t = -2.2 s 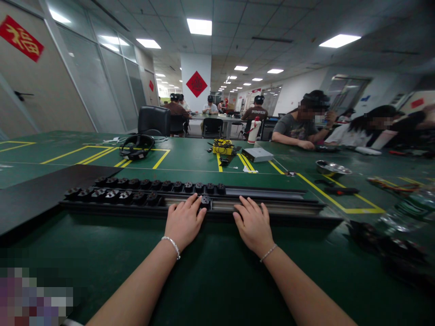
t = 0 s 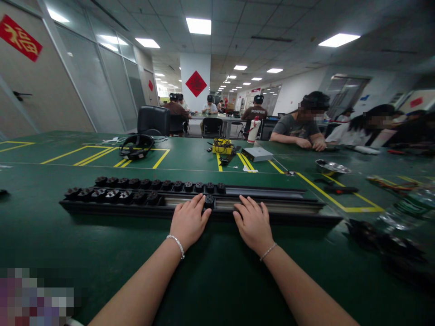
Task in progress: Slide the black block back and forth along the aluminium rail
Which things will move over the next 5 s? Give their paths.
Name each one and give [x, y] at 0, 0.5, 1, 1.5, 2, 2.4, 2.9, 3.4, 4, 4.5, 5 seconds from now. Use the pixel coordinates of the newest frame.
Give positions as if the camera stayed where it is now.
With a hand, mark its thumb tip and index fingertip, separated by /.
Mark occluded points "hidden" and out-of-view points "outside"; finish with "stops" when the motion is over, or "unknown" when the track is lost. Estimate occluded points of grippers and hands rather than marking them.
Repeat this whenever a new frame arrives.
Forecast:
black sliding block: [209, 201] [210, 201] [212, 202] [211, 202] [213, 202] [214, 202] [215, 202] [215, 202] stops
right hand: [236, 212]/[234, 206] [237, 212]/[234, 206] [237, 212]/[234, 206] [236, 212]/[234, 207] [237, 212]/[234, 206] [237, 212]/[234, 206] [237, 212]/[234, 206] [232, 216]/[227, 207] [230, 221]/[223, 207] stops

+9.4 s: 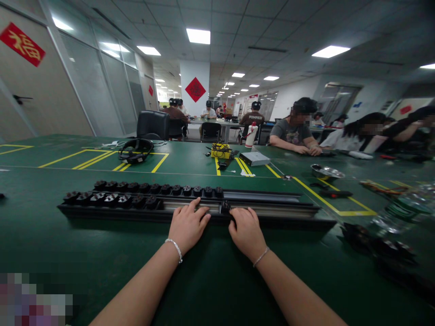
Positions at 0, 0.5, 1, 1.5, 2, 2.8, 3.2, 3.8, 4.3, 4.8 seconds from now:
black sliding block: [226, 207] [227, 207] [228, 208] [229, 208] [230, 208] [232, 208] [233, 208] [235, 208] stops
right hand: [234, 221]/[228, 215] [234, 221]/[230, 217] [238, 221]/[232, 218] [239, 221]/[233, 218] [240, 221]/[233, 218] [242, 220]/[236, 219] [243, 220]/[236, 219] [244, 220]/[239, 218] stops

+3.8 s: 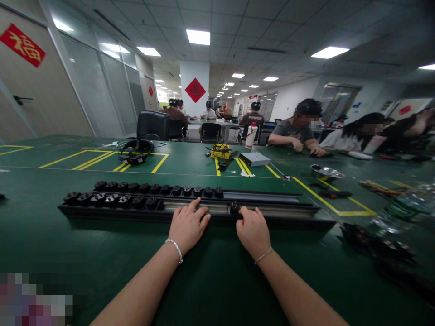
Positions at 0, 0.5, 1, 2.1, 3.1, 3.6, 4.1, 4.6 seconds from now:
right hand: [244, 220]/[239, 218] [245, 219]/[239, 218] [246, 219]/[242, 218] [248, 218]/[243, 217] [246, 219]/[237, 200] [246, 218]/[239, 200] [246, 217]/[240, 200] [243, 210]/[239, 201]

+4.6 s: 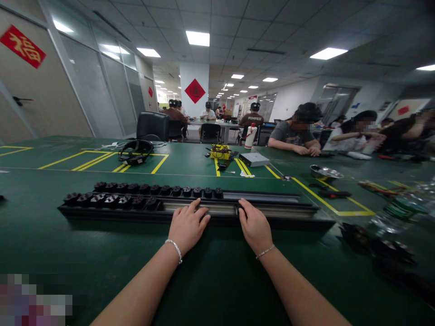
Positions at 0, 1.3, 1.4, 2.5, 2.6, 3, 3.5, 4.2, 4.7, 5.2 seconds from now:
black sliding block: [243, 209] [246, 210] [248, 210] [250, 210] [250, 209] [252, 210] [253, 210] stops
right hand: [242, 211]/[239, 202] [249, 212]/[247, 202] [251, 212]/[248, 202] [254, 213]/[250, 202] [254, 213]/[250, 202] [255, 213]/[251, 203] [256, 213]/[252, 203] [256, 213]/[252, 203] [253, 211]/[252, 203] [253, 210]/[252, 204]

